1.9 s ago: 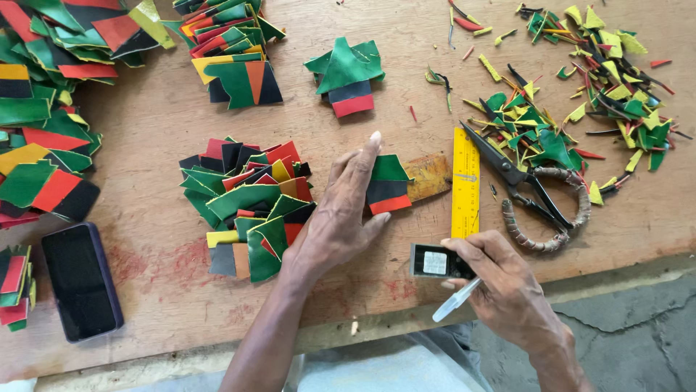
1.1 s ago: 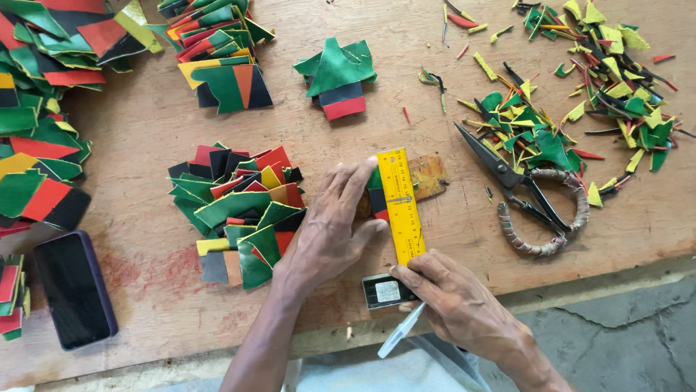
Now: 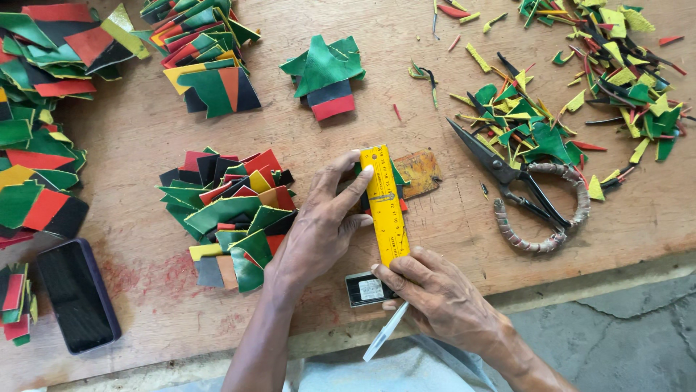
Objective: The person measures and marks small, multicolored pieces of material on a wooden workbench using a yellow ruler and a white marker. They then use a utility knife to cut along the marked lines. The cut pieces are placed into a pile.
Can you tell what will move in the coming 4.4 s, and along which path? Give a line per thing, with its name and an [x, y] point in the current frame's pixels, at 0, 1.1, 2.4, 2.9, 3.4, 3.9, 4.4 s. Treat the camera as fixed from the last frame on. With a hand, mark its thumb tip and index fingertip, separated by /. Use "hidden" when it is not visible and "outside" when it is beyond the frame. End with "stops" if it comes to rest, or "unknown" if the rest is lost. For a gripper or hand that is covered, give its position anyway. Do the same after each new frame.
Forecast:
white marker pen: [386, 331] [389, 329] [477, 263] [460, 172] [456, 175] [452, 176] [453, 235]
left hand: [368, 224]/[374, 170] [365, 222]/[370, 169] [386, 223]/[366, 168] stops
right hand: [386, 310]/[374, 269] [393, 310]/[377, 268] [428, 253]/[416, 237] [412, 163]/[407, 158] [406, 168]/[403, 164] [403, 168]/[403, 164] [407, 212]/[405, 203]

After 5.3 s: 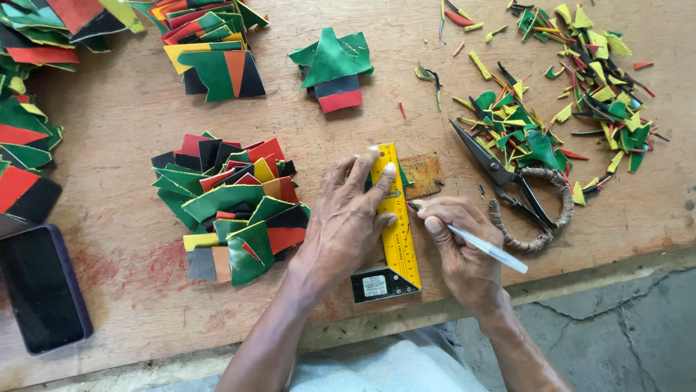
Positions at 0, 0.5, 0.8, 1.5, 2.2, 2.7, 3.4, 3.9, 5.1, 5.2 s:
yellow try square ruler: [395, 213] [395, 214] [394, 215] [452, 212] [456, 212] [453, 211] [399, 207] [387, 208] stops
white marker pen: [473, 241] [477, 244] [476, 246] [421, 279] [431, 288] [432, 299] [383, 307] [377, 311] [384, 315] [385, 315]
green, black and red striped leather piece: [403, 179] [403, 179] [403, 180] [389, 189] [374, 189] [384, 194] [375, 194] [368, 183] stops
left hand: [391, 220]/[389, 169] [391, 219]/[389, 168] [392, 220]/[391, 168] [383, 224]/[370, 148] [363, 219]/[341, 205] [392, 237]/[377, 136] [366, 210]/[376, 168] [366, 206]/[378, 167] [358, 206]/[377, 167] [357, 208]/[377, 168]
right hand: [426, 219]/[422, 213] [428, 224]/[424, 216] [429, 227]/[426, 218] [410, 293]/[423, 249] [427, 300]/[428, 252] [438, 294]/[430, 251] [400, 297]/[386, 256] [399, 294]/[376, 257] [392, 296]/[378, 257] [391, 296]/[377, 258]

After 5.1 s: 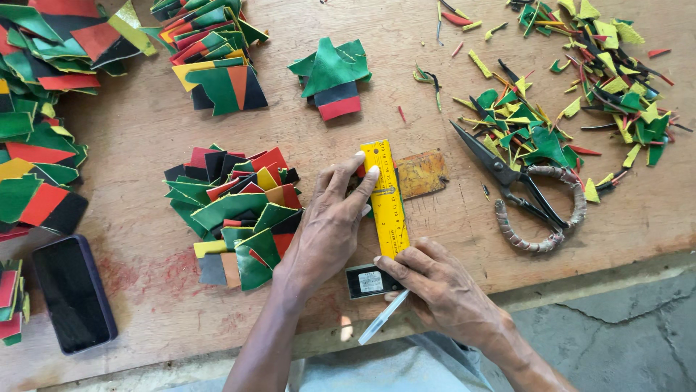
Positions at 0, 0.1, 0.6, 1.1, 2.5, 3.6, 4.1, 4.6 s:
yellow try square ruler: [388, 210] [388, 211] [388, 211] [389, 211] [385, 213] [387, 213] [388, 212] [420, 209]
white marker pen: [384, 317] [386, 317] [386, 317] [385, 317] [455, 175] [458, 193] [469, 244] [392, 308]
green, black and red striped leather piece: [368, 187] [367, 187] [367, 187] [368, 188] [366, 187] [366, 185] [367, 185] [387, 186]
left hand: [358, 209]/[375, 170] [357, 211]/[375, 171] [363, 209]/[376, 171] [352, 212]/[375, 169] [385, 225]/[382, 171] [387, 224]/[383, 169] [386, 222]/[381, 170] [371, 216]/[370, 157]
right hand: [393, 298]/[377, 259] [393, 298]/[377, 260] [393, 299]/[378, 260] [392, 297]/[377, 259] [407, 167]/[402, 159] [410, 183]/[406, 173] [422, 233]/[417, 220] [387, 295]/[399, 255]

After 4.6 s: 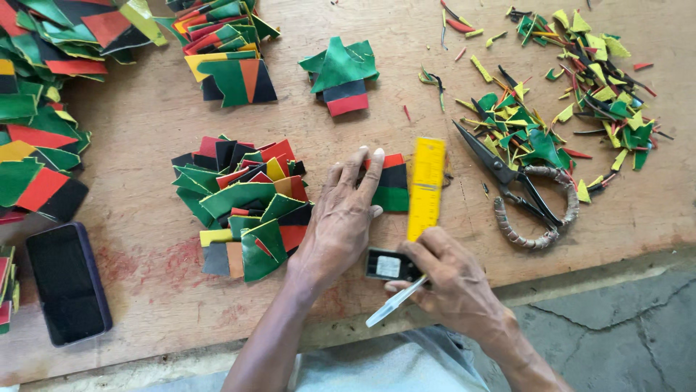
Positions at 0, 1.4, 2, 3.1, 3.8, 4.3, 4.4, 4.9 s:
yellow try square ruler: [424, 205] [448, 193] [445, 196] [444, 194] [446, 193] [446, 191] [446, 194] [395, 203]
white marker pen: [396, 302] [421, 281] [423, 274] [417, 281] [416, 285] [422, 286] [424, 289] [386, 311]
green, black and red striped leather piece: [389, 183] [345, 74] [339, 83] stops
pointed green leather piece with red and black wedges: [288, 217] hidden [298, 221] [385, 183] [390, 178] [390, 176] [391, 177] [391, 186]
left hand: [376, 211]/[377, 152] [361, 143]/[359, 88] [279, 243]/[287, 226] [379, 192]/[375, 167] [383, 187]/[379, 164] [383, 190]/[378, 164] [383, 189]/[381, 162] [370, 202]/[380, 154]
right hand: [390, 290]/[403, 250] [413, 270]/[423, 232] [427, 281]/[420, 234] [419, 273]/[424, 234] [419, 276]/[424, 233] [422, 279]/[424, 235] [422, 275]/[424, 234] [397, 293]/[387, 251]

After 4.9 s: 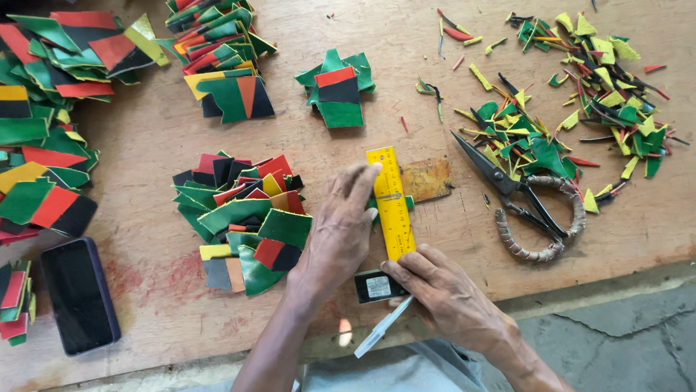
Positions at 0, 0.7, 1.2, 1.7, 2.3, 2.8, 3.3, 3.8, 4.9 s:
yellow try square ruler: [394, 216] [393, 214] [393, 213] [395, 214] [394, 213] [391, 214] [389, 214] [450, 205] [451, 199]
white marker pen: [384, 326] [384, 325] [386, 324] [390, 324] [504, 255] [473, 229] [488, 240] [409, 265] [417, 271]
left hand: [368, 215]/[376, 167] [360, 216]/[380, 172] [378, 210]/[382, 173] [378, 211]/[382, 174] [391, 221]/[378, 174] [388, 222]/[385, 177] [388, 222]/[384, 178] [352, 211]/[391, 159] [381, 229]/[377, 178]
right hand: [396, 307]/[385, 264] [394, 307]/[382, 263] [394, 305]/[383, 263] [399, 304]/[385, 264] [446, 244]/[423, 228] [417, 209]/[419, 200] [426, 234]/[423, 233] [408, 283]/[423, 240] [423, 281]/[428, 239]

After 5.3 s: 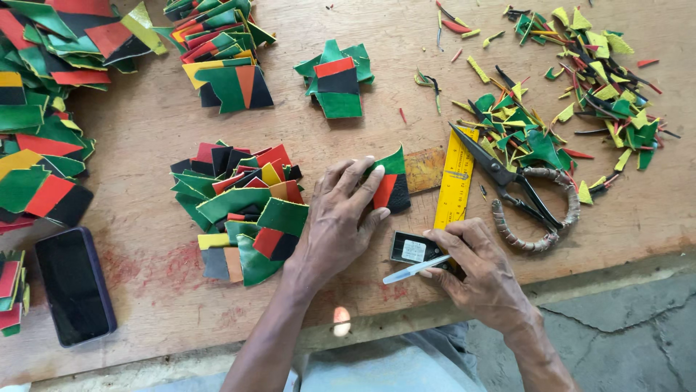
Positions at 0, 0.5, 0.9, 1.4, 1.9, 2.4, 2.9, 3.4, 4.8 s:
yellow try square ruler: [452, 195] [454, 195] [456, 196] [457, 198] [455, 199] [457, 194] [451, 205] [397, 225] [392, 217]
white marker pen: [415, 269] [418, 268] [420, 268] [421, 273] [420, 277] [418, 266] [419, 294] [377, 336] [373, 325]
pointed green leather piece with red and black wedges: [389, 183] [381, 168] [390, 173] [394, 200] [395, 200] [393, 200] [392, 202] [375, 197] [386, 189]
rusty flat metal blade: [422, 169] [422, 169] [422, 169] [422, 169] [422, 169] [406, 142] [417, 91] stops
left hand: [387, 212]/[382, 166] [384, 202]/[382, 168] [389, 202]/[389, 170] [397, 215]/[392, 198] [400, 222]/[394, 200] [405, 222]/[391, 182] [405, 218]/[402, 150] [376, 215]/[380, 197] [377, 221]/[383, 187]
right hand: [422, 275]/[430, 233] [424, 274]/[431, 233] [427, 276]/[432, 232] [428, 278]/[433, 234] [429, 281]/[430, 238] [430, 273]/[434, 230] [437, 285]/[431, 245] [407, 313]/[389, 276] [404, 302]/[382, 265]

